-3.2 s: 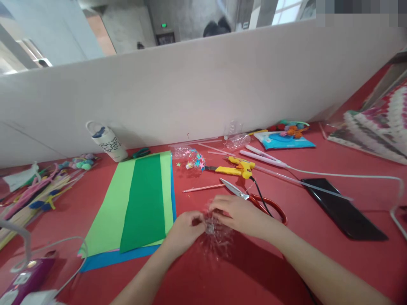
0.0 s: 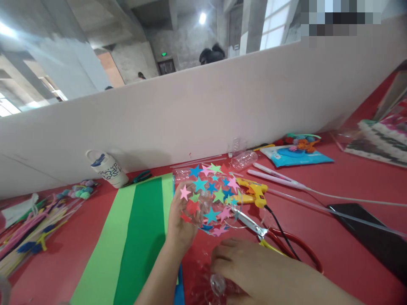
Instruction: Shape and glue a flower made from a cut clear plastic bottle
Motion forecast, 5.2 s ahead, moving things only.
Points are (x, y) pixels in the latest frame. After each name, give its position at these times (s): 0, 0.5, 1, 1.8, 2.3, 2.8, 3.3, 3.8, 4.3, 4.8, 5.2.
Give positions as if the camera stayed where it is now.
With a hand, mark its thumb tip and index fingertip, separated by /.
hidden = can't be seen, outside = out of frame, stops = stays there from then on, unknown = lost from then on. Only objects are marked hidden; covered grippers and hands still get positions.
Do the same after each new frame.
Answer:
plastic ball with colorful stars: (211, 198) (207, 196) (212, 199) (224, 206) (225, 203) (213, 201) (212, 200) (210, 201) (214, 206) stops
left hand: (188, 193)/(193, 185) (197, 203)/(191, 188) (204, 212)/(199, 207) (210, 220)/(206, 217) (211, 220)/(209, 215) (205, 213)/(198, 193) (206, 211)/(195, 192) (205, 209)/(198, 196) (207, 208)/(196, 192) (211, 215)/(197, 195) (209, 213)/(197, 193)
right hand: (229, 304)/(215, 281) (230, 304)/(218, 281) (262, 202)/(250, 188) (261, 208)/(240, 208) (256, 215)/(240, 214) (258, 214)/(238, 210) (253, 213)/(242, 213) (254, 217)/(240, 216) (250, 213)/(245, 218) (246, 215)/(241, 215) (247, 213)/(241, 213)

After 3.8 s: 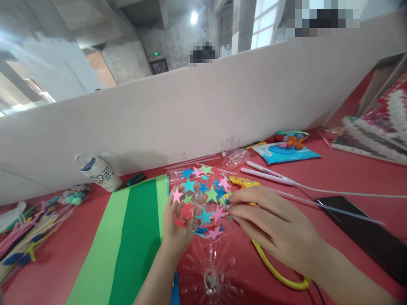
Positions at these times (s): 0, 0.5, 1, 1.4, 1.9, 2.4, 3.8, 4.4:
plastic ball with colorful stars: (202, 202) (205, 206) (207, 206) (207, 204) (193, 192) hidden hidden (191, 190)
left hand: (197, 209)/(191, 197) (199, 209)/(188, 193) (203, 215)/(190, 196) (201, 213)/(190, 194) (187, 193)/(185, 189) unknown
right hand: (242, 216)/(229, 215) (238, 212)/(233, 217) (235, 214)/(230, 214) (236, 212)/(229, 212) (247, 198)/(238, 194) (220, 209)/(214, 209) (222, 212)/(218, 216) (224, 215)/(219, 220)

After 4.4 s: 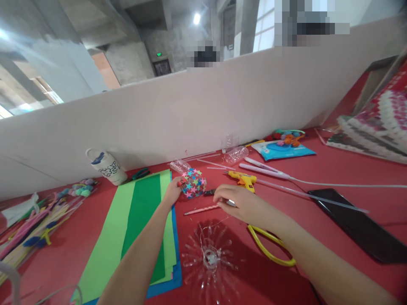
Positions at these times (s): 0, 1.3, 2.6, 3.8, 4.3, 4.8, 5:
left hand: (186, 179)/(185, 175) (196, 262)/(194, 259) (203, 257)/(199, 236) (194, 244)/(196, 249) (196, 245)/(197, 240) (196, 247)/(199, 242) (189, 235)/(193, 229)
right hand: (222, 202)/(217, 206) (220, 223)/(217, 227) (209, 224)/(213, 230) (204, 217)/(206, 224) (215, 214)/(212, 220) (229, 231)/(227, 236) (228, 234)/(226, 239)

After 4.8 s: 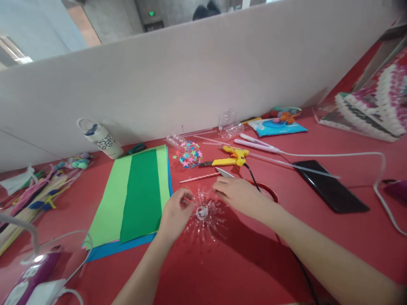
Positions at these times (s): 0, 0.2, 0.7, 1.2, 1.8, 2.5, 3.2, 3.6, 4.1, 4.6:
clear plastic bottle flower: (202, 213) (202, 213) (202, 213) (201, 213) (201, 217) (202, 214) (195, 207) (196, 205) stops
left hand: (190, 204)/(193, 200) (184, 195)/(188, 190) (199, 197)/(200, 199) (195, 199)/(193, 203) (194, 199)/(195, 204) (194, 198)/(195, 202) (172, 209)/(170, 213) (193, 192)/(193, 194) (186, 197)/(191, 188) (183, 194)/(186, 185)
right hand: (219, 192)/(218, 196) (219, 194)/(217, 199) (218, 196)/(216, 201) (221, 199)/(219, 202) (214, 202)/(217, 206) (220, 227)/(221, 207) (207, 202)/(195, 197) (207, 199)/(193, 193) (210, 192)/(196, 190) (211, 194)/(197, 189)

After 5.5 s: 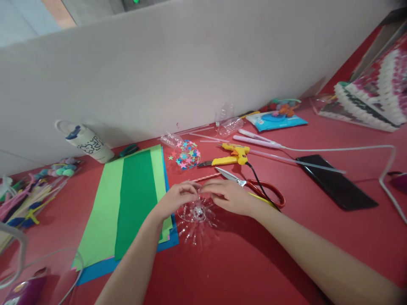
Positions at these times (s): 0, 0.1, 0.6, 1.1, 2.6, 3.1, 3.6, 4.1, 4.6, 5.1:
clear plastic bottle flower: (198, 213) (199, 211) (201, 212) (201, 213) (206, 214) (209, 219) stops
left hand: (200, 197)/(199, 201) (198, 196)/(198, 200) (195, 193)/(197, 198) (196, 194)/(197, 197) (197, 195)/(197, 198) (201, 199)/(202, 201) (205, 201)/(204, 202) (202, 221)/(203, 203) (192, 231)/(184, 210) (200, 225)/(193, 200)
right hand: (215, 195)/(199, 195) (212, 195)/(198, 194) (210, 192)/(207, 188) (212, 189)/(210, 190) (213, 192)/(216, 194) (210, 199)/(212, 201) (217, 194)/(217, 195) (214, 197)/(216, 199) (218, 196)/(220, 198) (226, 200)/(226, 203)

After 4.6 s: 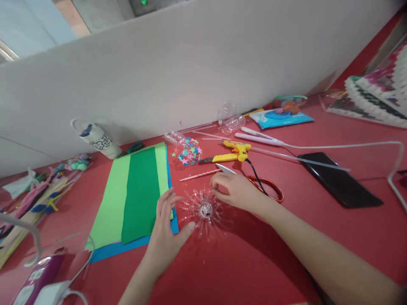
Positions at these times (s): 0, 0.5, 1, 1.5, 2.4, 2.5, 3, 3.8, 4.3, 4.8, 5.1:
clear plastic bottle flower: (205, 210) (207, 212) (207, 212) (208, 213) (207, 212) (207, 211) (207, 210) (206, 208) (178, 153) (186, 162) (196, 169)
left hand: (190, 220)/(183, 201) (198, 216)/(192, 194) (200, 220)/(203, 212) (200, 231)/(213, 225) (197, 219)/(197, 208) (197, 217)/(191, 199) (203, 221)/(198, 206) (198, 201)/(205, 203) (185, 171)/(176, 143) (184, 175)/(187, 153) (194, 184)/(198, 159)
right hand: (216, 190)/(217, 192) (223, 194)/(224, 197) (223, 196)/(223, 199) (225, 194)/(226, 197) (223, 187)/(227, 190) (225, 185)/(228, 189) (232, 176)/(238, 181) (218, 189)/(223, 195) (229, 129)/(226, 138) (226, 139)/(220, 128) (215, 149)/(207, 148)

